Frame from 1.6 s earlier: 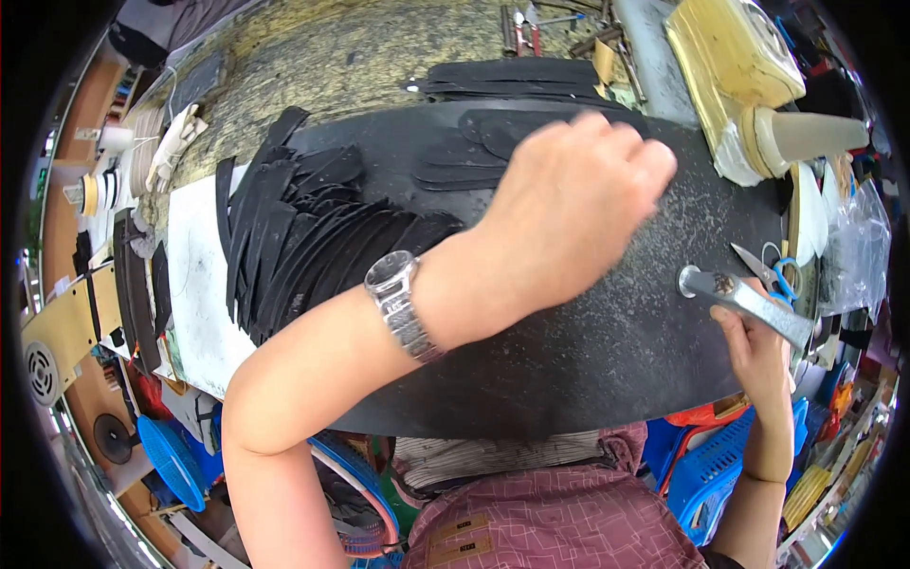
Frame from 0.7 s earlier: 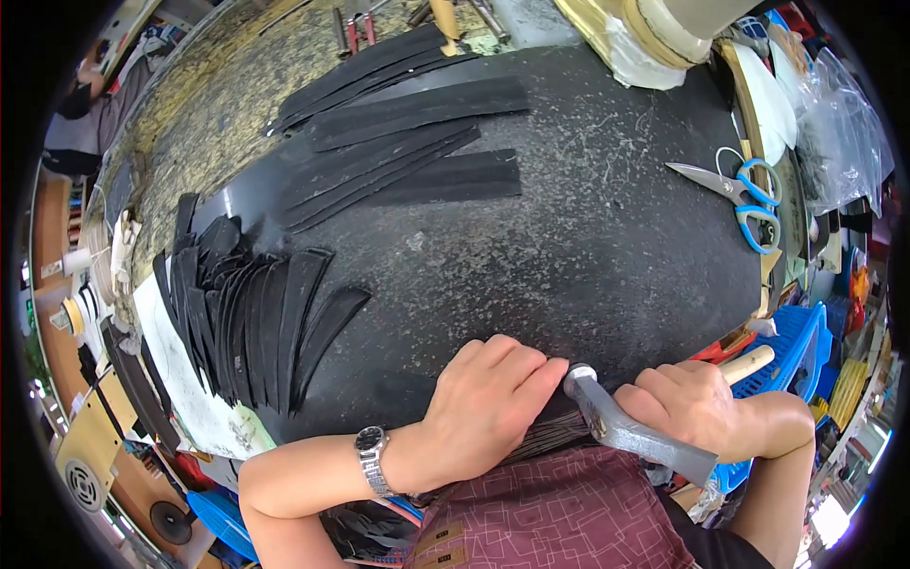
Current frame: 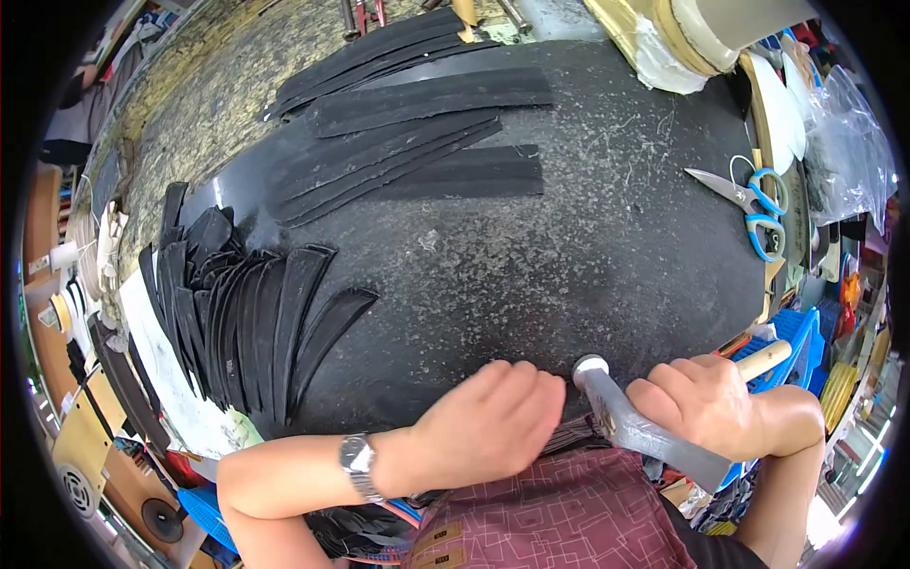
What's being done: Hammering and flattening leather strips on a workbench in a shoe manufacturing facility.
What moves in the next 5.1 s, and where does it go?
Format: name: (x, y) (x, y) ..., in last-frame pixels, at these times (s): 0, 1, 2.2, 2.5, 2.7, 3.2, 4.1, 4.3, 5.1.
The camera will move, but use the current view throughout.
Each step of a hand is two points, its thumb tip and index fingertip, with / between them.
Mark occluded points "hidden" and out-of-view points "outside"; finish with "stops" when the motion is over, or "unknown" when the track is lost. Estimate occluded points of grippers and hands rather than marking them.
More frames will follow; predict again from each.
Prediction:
metal hammer with wooden handle: (657, 421) (556, 450) (446, 465) (445, 426) (525, 391) (611, 420) (608, 406) (598, 403) (583, 409)
black leather strip: (567, 398) (474, 419) (441, 429) (431, 442) (444, 441) (480, 429) (497, 426) (483, 425) (493, 415)
left hand: (533, 427)/(546, 385) (437, 451)/(437, 414) (410, 473)/(402, 442) (406, 462)/(402, 440) (413, 438)/(395, 415) (478, 389)/(490, 355) (475, 415)/(479, 391) (458, 410)/(461, 381) (472, 412)/(471, 385)
right hand: (651, 357)/(669, 334) (537, 411)/(543, 383) (435, 454)/(413, 441) (438, 431)/(409, 411) (516, 409)/(479, 394) (598, 418)/(577, 403) (591, 408)/(567, 392) (582, 415)/(558, 401) (576, 418)/(549, 408)

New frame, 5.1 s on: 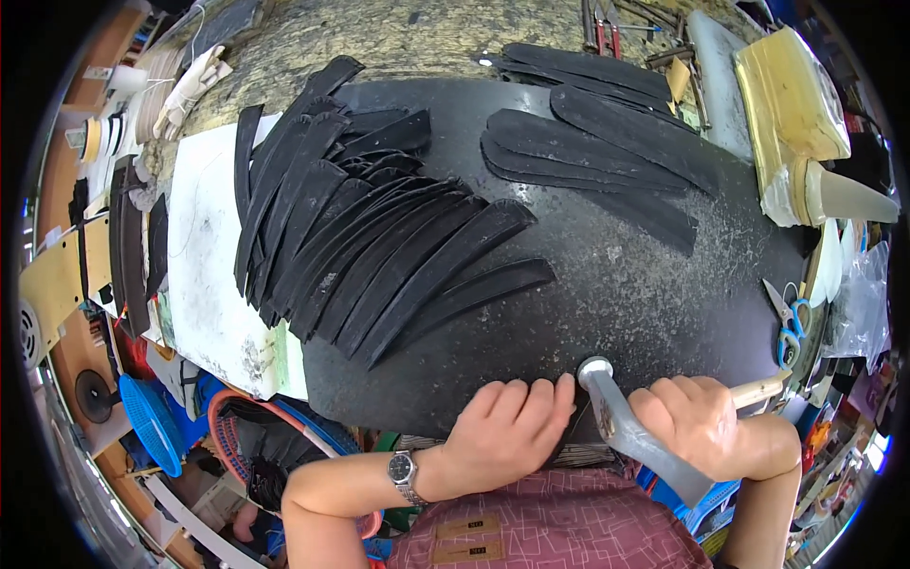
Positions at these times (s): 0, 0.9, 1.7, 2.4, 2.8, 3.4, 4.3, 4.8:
metal hammer with wooden handle: (651, 427) (712, 431) (700, 435) (692, 439) (686, 426) (646, 439) (596, 446) (571, 450)
black leather strip: (573, 415) (642, 421) (605, 395) (620, 413) (603, 407) (572, 412) (553, 418) (549, 412)
left hand: (549, 409)/(566, 383) (618, 398)/(625, 387) (603, 418)/(631, 389) (581, 423)/(601, 396) (562, 429)/(577, 397) (527, 432)/(550, 401) (482, 441)/(493, 415) (489, 451)/(501, 417)
right hand: (638, 434)/(629, 418) (681, 456)/(680, 444) (685, 435)/(691, 418) (677, 433)/(683, 415) (669, 423)/(673, 404) (639, 415)/(645, 395) (581, 405)/(587, 388) (560, 402)/(568, 385)

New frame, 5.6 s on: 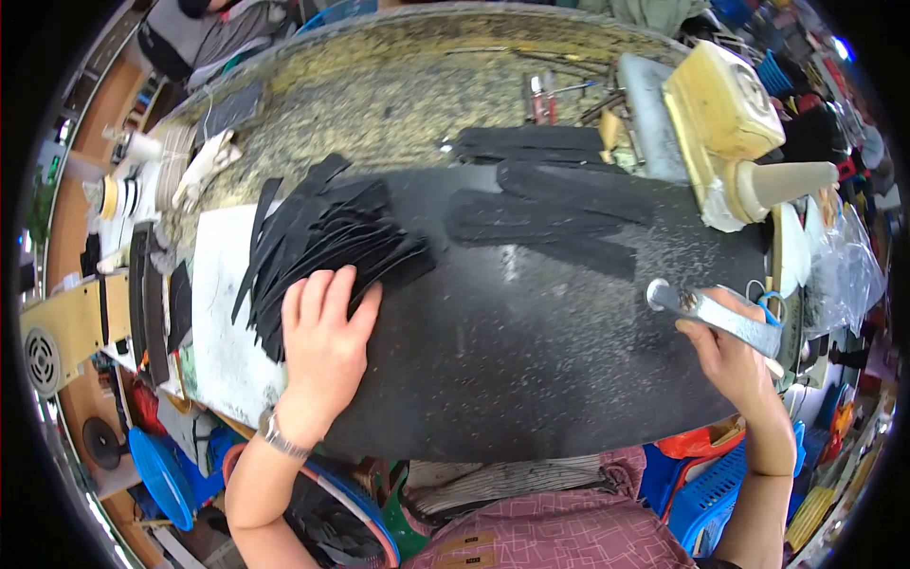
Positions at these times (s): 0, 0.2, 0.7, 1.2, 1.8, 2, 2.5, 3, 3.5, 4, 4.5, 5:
metal hammer with wooden handle: (714, 314) (706, 262) (719, 340) (665, 461) (671, 450) (673, 452) (649, 453) (620, 447) (576, 447) (546, 446) (528, 446) (586, 392)
black leather strip: (576, 189) (590, 199) (595, 424) (599, 431) (573, 425) (545, 415) (570, 424) (542, 427) (510, 433) (492, 435) (520, 424) (523, 430)
pile of black leather strips: (324, 249) (336, 265) stops
left hand: (369, 323)/(379, 294) (553, 250)/(564, 218) (610, 395)/(627, 365) (581, 431)/(615, 408) (578, 441)/(593, 417) (567, 444)/(585, 417) (538, 449)/(551, 421) (493, 443)/(502, 419) (457, 444)/(480, 415) (446, 439)/(463, 417) (454, 452)/(459, 421) (468, 426)/(472, 400)
right hand: (676, 323)/(685, 313) (667, 273)/(675, 263) (684, 350)/(695, 340) (664, 423)/(676, 411) (666, 419)/(678, 405) (662, 420)/(673, 403) (637, 427)/(647, 407) (603, 425)/(608, 402) (564, 429)/(562, 404) (538, 432)/(528, 407) (525, 435)/(511, 412) (560, 423)/(551, 401)

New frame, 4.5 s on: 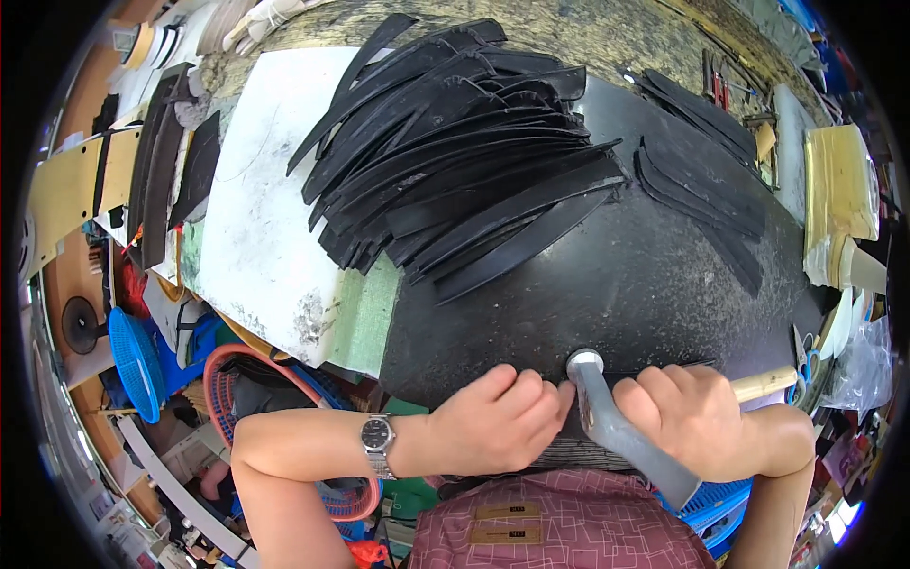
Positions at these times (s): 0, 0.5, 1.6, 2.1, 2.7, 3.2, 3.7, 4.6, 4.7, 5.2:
metal hammer with wooden handle: (637, 432) (690, 386) (688, 436) (713, 417) (701, 420) (698, 418) (698, 419) (717, 457) (711, 457) (708, 453)
black leather strip: (614, 401) (609, 407) (601, 424) (621, 423) (620, 419) (621, 419) (641, 424) (660, 427) (665, 426) (650, 423)
left hand: (535, 419)/(555, 385) (557, 392)/(580, 365) (624, 392)/(659, 358) (606, 394)/(640, 366) (604, 399)/(628, 373) (610, 398)/(631, 372) (610, 410)/(628, 381) (648, 421)/(675, 399) (652, 425)/(675, 399) (624, 430)/(651, 401)
right hand: (631, 418)/(632, 392) (651, 410)/(659, 386) (674, 454)/(683, 434) (691, 429)/(698, 403) (683, 427)/(689, 404) (682, 420)/(687, 395) (681, 411)/(686, 387) (710, 432)/(722, 412) (709, 433)/(721, 412) (702, 432)/(713, 410)

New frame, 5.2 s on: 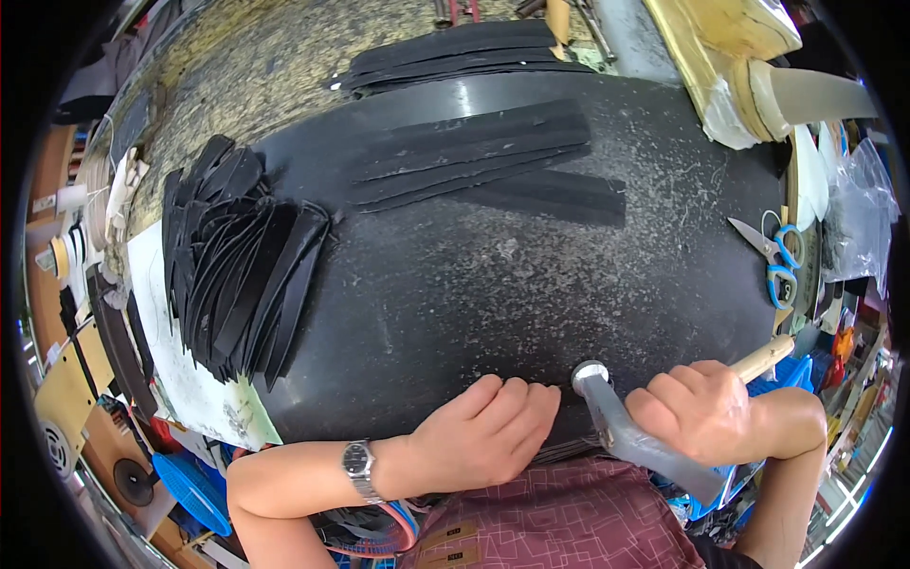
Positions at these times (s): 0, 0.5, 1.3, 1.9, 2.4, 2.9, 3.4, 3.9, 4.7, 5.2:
metal hammer with wooden handle: (651, 432) (633, 431) (558, 457) (505, 469) (593, 384) (688, 243) (672, 426) (667, 416) (659, 420) (722, 361)
black leather strip: (566, 413) (532, 422) (466, 436) (477, 430) (378, 349) (312, 303) stops
black leather strip: (472, 139) (472, 139) (472, 139) (472, 139) (472, 139) (511, 106) (501, 400) (487, 405) (487, 405) (498, 417)
black leather strip: (475, 168) (475, 168) (475, 168) (475, 168) (475, 168) (527, 146) (580, 281) stops
left hand: (526, 434)/(545, 396) (493, 437)/(506, 401) (440, 455)/(440, 422) (430, 457)/(431, 431) (377, 409)/(368, 429) (530, 132)/(508, 105) (545, 410)/(557, 389) (532, 477)/(537, 468) (536, 488)/(518, 475) (496, 422)/(515, 395)
right hand: (639, 405)/(639, 380) (612, 416)/(605, 393) (551, 440)/(532, 421) (501, 460)/(476, 442) (524, 389)/(517, 362) (631, 255)/(650, 234) (673, 372)/(678, 355) (642, 399)/(652, 378) (635, 421)/(644, 401) (694, 371)/(699, 349)

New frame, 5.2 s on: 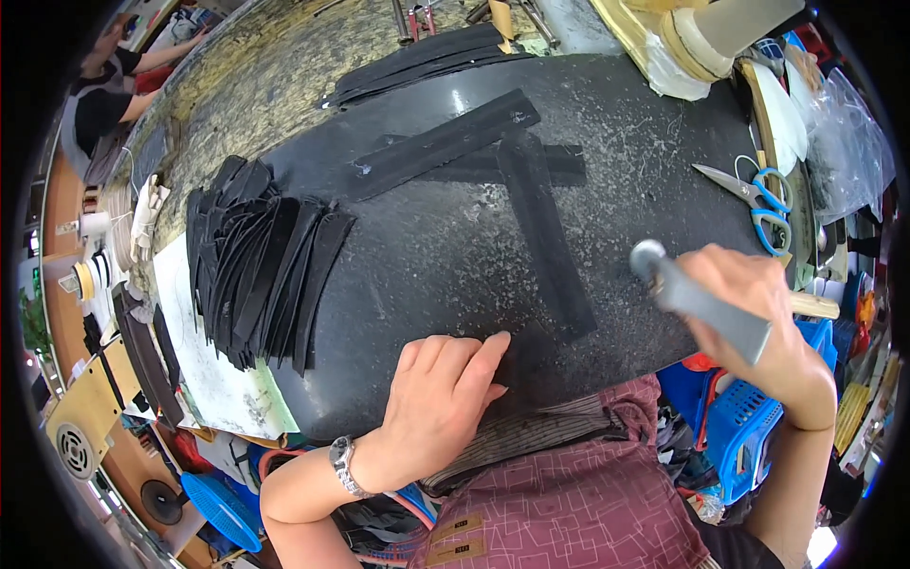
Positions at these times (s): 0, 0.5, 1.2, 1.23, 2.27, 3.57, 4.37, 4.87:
metal hammer with wooden handle: (707, 302) (657, 416) (666, 409) (666, 409) (609, 409) (488, 433) (552, 391) (579, 400)
black leather strip: (491, 381) (493, 381) (492, 393) (491, 393) (504, 395) (432, 406) (458, 405) (460, 415)
left hand: (492, 390)/(503, 356) (519, 396)/(547, 367) (539, 397)/(562, 370) (540, 397)/(563, 369) (467, 421)/(482, 390) (402, 422)/(404, 404) (426, 413)/(425, 384) (462, 377)/(472, 348)
right hand: (681, 318)/(678, 290) (643, 377)/(641, 356) (645, 412)/(641, 383) (643, 411)/(639, 383) (603, 421)/(576, 395) (484, 422)/(455, 396) (538, 433)/(521, 407) (578, 424)/(565, 396)

